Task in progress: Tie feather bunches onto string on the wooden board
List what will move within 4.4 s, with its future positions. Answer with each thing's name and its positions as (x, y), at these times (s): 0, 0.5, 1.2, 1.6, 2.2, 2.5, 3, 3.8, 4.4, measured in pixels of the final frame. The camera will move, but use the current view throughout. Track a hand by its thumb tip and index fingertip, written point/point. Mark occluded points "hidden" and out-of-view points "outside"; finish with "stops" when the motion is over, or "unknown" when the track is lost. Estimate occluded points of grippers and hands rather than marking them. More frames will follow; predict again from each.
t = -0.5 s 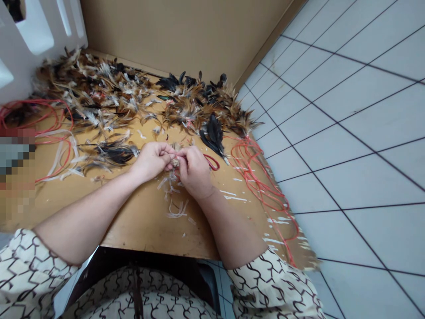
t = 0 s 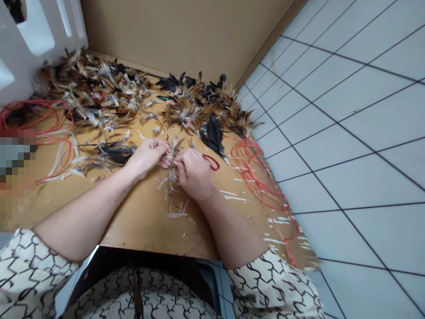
left hand: (167, 151)/(169, 150) (175, 144)/(172, 150) (180, 150)/(171, 154) (174, 153)/(169, 155) (176, 151)/(168, 155) (176, 152)/(169, 155) (173, 154)/(169, 155) (169, 155)/(164, 151) (169, 149)/(164, 146)
right hand: (175, 159)/(172, 165) (175, 159)/(171, 165) (172, 161)/(167, 166) (168, 163)/(164, 168) (167, 164)/(163, 169) (168, 164)/(164, 169) (168, 164)/(163, 167) (170, 162)/(166, 167) (170, 161)/(169, 166)

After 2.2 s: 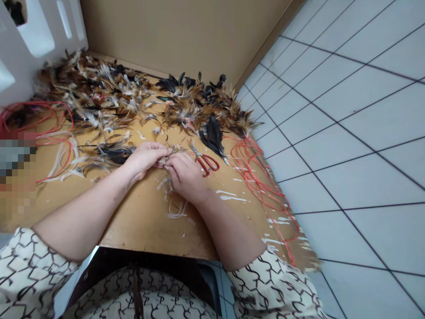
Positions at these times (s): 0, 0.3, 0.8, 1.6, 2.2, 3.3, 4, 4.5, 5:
left hand: (175, 151)/(168, 156) (176, 152)/(168, 155) (172, 154)/(169, 156) (168, 156)/(164, 151) (168, 150)/(163, 146) (167, 150)/(162, 145) (165, 135)/(163, 139) (164, 124)/(166, 132) (145, 112)/(145, 120)
right hand: (167, 164)/(163, 169) (167, 164)/(163, 169) (167, 164)/(162, 167) (170, 162)/(166, 168) (169, 161)/(169, 167) (178, 148)/(183, 152) (149, 132)/(150, 131) (141, 134)/(159, 140) (144, 129)/(138, 128)

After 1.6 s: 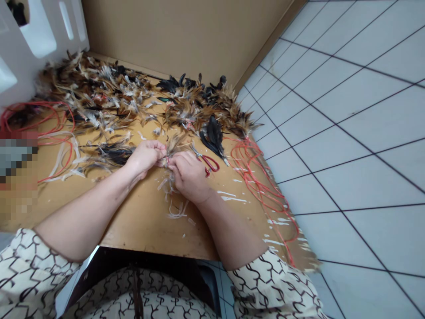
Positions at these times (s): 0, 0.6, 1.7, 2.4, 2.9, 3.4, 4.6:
black and brown feather bunch: (112, 156) (112, 156) (112, 156) (112, 156) (119, 151) hidden (151, 142)
left hand: (169, 156)/(165, 152) (169, 150)/(164, 147) (168, 151)/(163, 145) (166, 136)/(164, 140) (165, 125)/(167, 133) (146, 113)/(146, 121) unknown
right hand: (171, 163)/(166, 168) (170, 161)/(169, 167) (179, 149)/(183, 152) (150, 132)/(151, 131) (142, 134)/(159, 140) (144, 130)/(139, 129) (161, 160)/(155, 164)

